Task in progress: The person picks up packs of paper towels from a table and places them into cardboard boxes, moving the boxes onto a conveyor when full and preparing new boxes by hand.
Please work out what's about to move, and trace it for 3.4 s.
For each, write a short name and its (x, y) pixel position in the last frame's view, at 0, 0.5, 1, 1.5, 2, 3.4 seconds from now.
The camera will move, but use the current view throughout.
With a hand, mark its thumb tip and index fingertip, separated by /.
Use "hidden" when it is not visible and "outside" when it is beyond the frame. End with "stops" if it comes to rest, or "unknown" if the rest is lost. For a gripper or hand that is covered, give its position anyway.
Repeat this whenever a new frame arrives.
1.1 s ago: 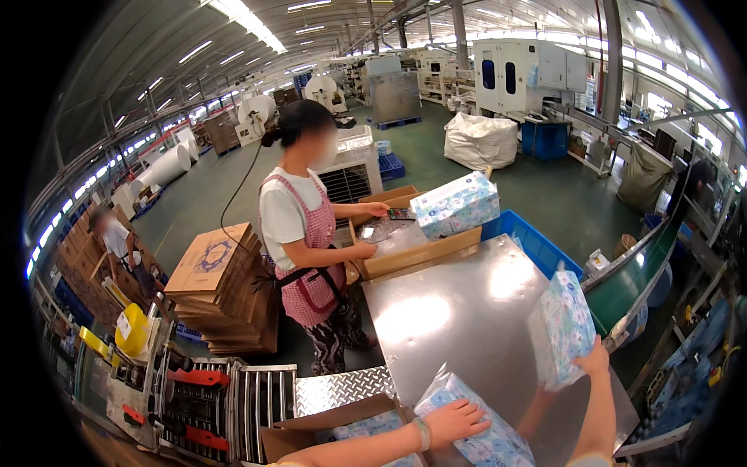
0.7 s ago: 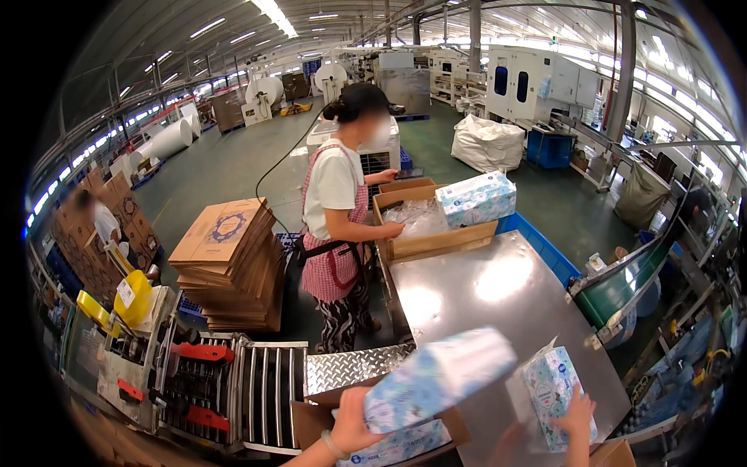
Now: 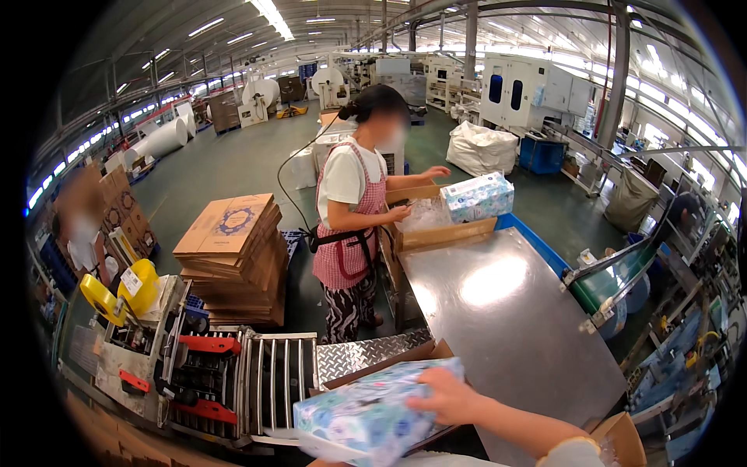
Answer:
blue floral paper towel pack: (422, 386) (398, 407) (398, 407) (398, 407) (398, 407) hidden
blue floral paper towel pack: (376, 411) (381, 382) (381, 379) (384, 380) (386, 387) hidden
open brown cardboard box: (383, 414) (383, 414) (383, 414) (383, 414) (396, 397) (276, 401)
left hand: (393, 421)/(380, 396) (386, 404)/(366, 382) (352, 388)/(326, 389) (352, 395)/(335, 386) (352, 417)/(339, 398) (274, 406)/(264, 376)
right hand: (432, 405)/(404, 394) (396, 386)/(394, 367) (384, 397)/(364, 369) (385, 397)/(371, 378) (414, 381)/(411, 359) (305, 420)/(304, 391)

